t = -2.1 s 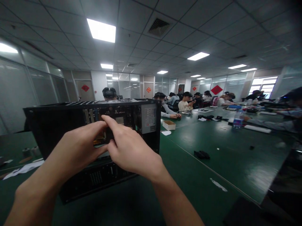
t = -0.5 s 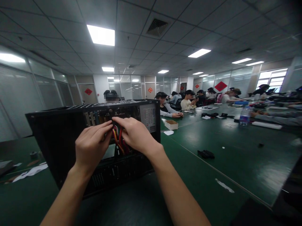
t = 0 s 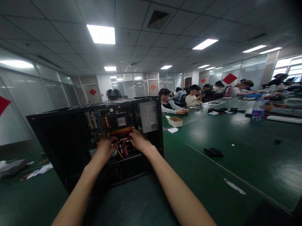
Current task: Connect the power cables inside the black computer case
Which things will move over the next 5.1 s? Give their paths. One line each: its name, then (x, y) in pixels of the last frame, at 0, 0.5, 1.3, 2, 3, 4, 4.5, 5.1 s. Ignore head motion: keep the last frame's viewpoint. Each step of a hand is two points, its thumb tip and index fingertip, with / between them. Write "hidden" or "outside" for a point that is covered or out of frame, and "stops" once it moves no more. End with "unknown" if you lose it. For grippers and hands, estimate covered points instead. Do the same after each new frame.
black computer case: (104, 141) (104, 141) (104, 141) (104, 141) (104, 141) (104, 141) (104, 141) (110, 150)
multicolored power cable bundle with connector: (123, 147) (124, 148) (124, 149) (121, 148) (119, 148) (121, 146) (120, 150) (113, 162)
left hand: (117, 143)/(120, 141) (119, 145)/(123, 143) (119, 143)/(122, 141) (120, 143)/(122, 143) (121, 142)/(123, 142) (120, 142)/(121, 144) (115, 146)/(113, 151) (109, 175)/(106, 166)
right hand: (130, 139)/(129, 139) (130, 144)/(129, 143) (130, 145)/(130, 144) (129, 145)/(126, 144) (129, 139)/(127, 139) (131, 141)/(130, 141) (130, 140)/(133, 143) (136, 163)/(142, 156)

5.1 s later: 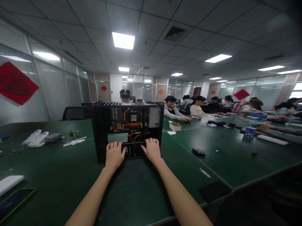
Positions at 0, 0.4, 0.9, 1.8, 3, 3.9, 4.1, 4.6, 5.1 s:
black computer case: (128, 132) (127, 131) (128, 131) (123, 135) (124, 128) (120, 126) (123, 126) (121, 128) (123, 129)
left hand: (125, 147)/(123, 142) (128, 145)/(120, 146) (128, 144)/(118, 148) (125, 153)/(116, 153) (127, 143)/(118, 147) stops
right hand: (142, 145)/(146, 141) (141, 143)/(147, 142) (140, 142)/(147, 143) (138, 152)/(147, 149) (141, 148)/(148, 143) (141, 149)/(148, 143) (141, 149)/(148, 143) (141, 149)/(147, 143) (139, 146)/(147, 143)

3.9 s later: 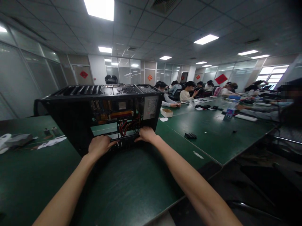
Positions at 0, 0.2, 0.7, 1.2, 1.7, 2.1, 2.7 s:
black computer case: (108, 121) (111, 120) (109, 122) (111, 124) (112, 123) (114, 124) (115, 125)
left hand: (119, 140)/(109, 145) (119, 140)/(110, 145) (118, 139)/(110, 143) (117, 139)/(110, 143) (117, 138)/(110, 142) (115, 139)/(110, 140) (111, 136)/(113, 139)
right hand: (135, 142)/(142, 135) (135, 142)/(142, 135) (135, 142)/(141, 135) (132, 140)/(141, 134) (131, 137)/(141, 134) (134, 136)/(140, 133) (140, 134)/(141, 132)

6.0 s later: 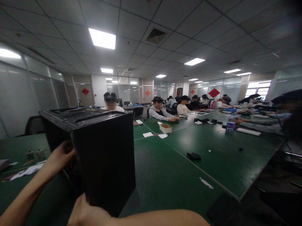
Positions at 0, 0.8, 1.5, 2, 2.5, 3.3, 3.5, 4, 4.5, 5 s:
black computer case: (93, 157) (107, 142) (108, 150) stops
multicolored power cable bundle with connector: (73, 164) (100, 151) (100, 151) (111, 156) (115, 154) (115, 149) (115, 149) (116, 149) (114, 149) (119, 152)
left hand: (81, 141)/(75, 140) (93, 162)/(92, 163) (97, 173)/(94, 178) (112, 150)/(111, 157) (124, 148)/(125, 151) (111, 150)/(117, 139) (111, 148)/(115, 136) (114, 143)/(115, 137) (111, 144)/(116, 136) (114, 146)/(117, 143)
right hand: (68, 224)/(80, 211) (135, 156)/(140, 154) (137, 159)/(144, 156) unknown

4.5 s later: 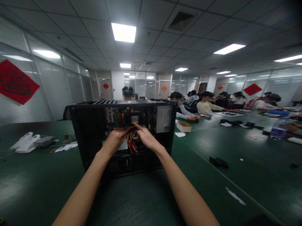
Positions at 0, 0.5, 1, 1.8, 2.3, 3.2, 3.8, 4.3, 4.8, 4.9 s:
left hand: (129, 133)/(133, 127) (131, 136)/(133, 134) (131, 138)/(132, 137) stops
right hand: (137, 130)/(131, 122) (144, 135)/(141, 135) (142, 140)/(141, 138) (141, 142)/(142, 141) (140, 142)/(140, 141) (140, 142)/(140, 141) (138, 138)/(137, 139) stops

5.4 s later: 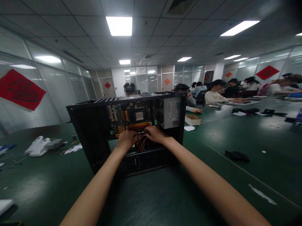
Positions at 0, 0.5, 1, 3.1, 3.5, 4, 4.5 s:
black computer case: (131, 133) (131, 133) (128, 135) (116, 143) (113, 145) (121, 137) (124, 135)
multicolored power cable bundle with connector: (141, 141) (141, 141) (142, 140) hidden (103, 143) (117, 141) (120, 139)
left hand: (137, 135)/(138, 134) (138, 135)/(138, 135) (136, 144)/(133, 149) (125, 145)/(124, 147) (94, 127)/(92, 125) (116, 147)/(109, 137) (124, 153)/(114, 148)
right hand: (146, 134)/(144, 133) (146, 132)/(145, 135) (162, 151)/(165, 149) (120, 176)/(123, 174) (131, 171)/(137, 170) (150, 154)/(154, 151) (152, 148)/(156, 145)

